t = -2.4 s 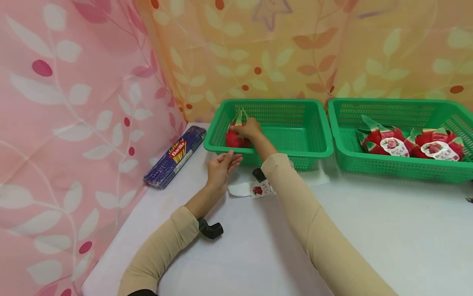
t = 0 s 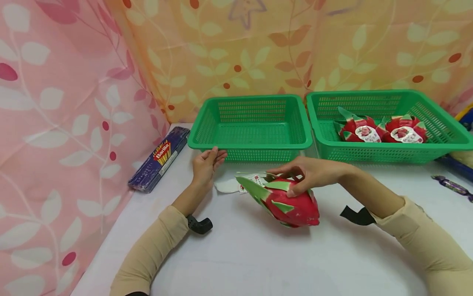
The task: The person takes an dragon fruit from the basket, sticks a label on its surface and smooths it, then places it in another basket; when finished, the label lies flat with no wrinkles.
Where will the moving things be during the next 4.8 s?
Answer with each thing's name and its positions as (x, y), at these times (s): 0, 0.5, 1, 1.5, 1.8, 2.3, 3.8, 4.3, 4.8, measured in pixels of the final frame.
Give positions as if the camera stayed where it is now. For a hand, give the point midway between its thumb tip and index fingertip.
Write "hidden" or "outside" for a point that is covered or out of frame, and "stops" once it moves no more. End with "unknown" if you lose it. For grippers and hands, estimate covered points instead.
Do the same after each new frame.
red dragon fruit: (290, 203) (292, 222) (290, 220) (282, 214) stops
white and red printed sticker label: (251, 180) (251, 180) (251, 180) (251, 180) (251, 181) (254, 178) (267, 171) (270, 171) (279, 163)
white label backing strip: (260, 178) (260, 178) (260, 178) (260, 178) (264, 173) (265, 172) (267, 172) (269, 173) (275, 184)
left hand: (218, 148) (217, 148) (235, 161) (244, 173) (244, 180) (248, 180) (259, 162) (258, 162) (248, 171)
right hand: (276, 184) (274, 210) (274, 208) (276, 201) (276, 197) (270, 174) (267, 168) (271, 168) (280, 156)

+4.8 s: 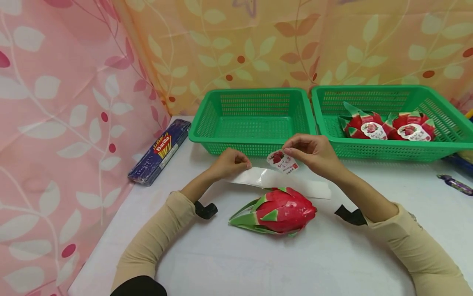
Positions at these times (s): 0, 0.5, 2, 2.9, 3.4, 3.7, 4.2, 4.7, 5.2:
red dragon fruit: (284, 210) (284, 210) (284, 210) (287, 210) (283, 209) (283, 211) (282, 213) (285, 211) (298, 177)
white and red printed sticker label: (283, 161) (284, 166) (296, 208) (296, 207) (293, 206) (293, 206) (288, 207) (292, 204) (310, 174)
left hand: (249, 167) (274, 156) (277, 209) (288, 212) (256, 164) (237, 146) (231, 143) stops
right hand: (284, 152) (282, 155) (299, 193) (307, 205) (285, 195) (272, 203) (264, 213) (267, 208) (287, 166)

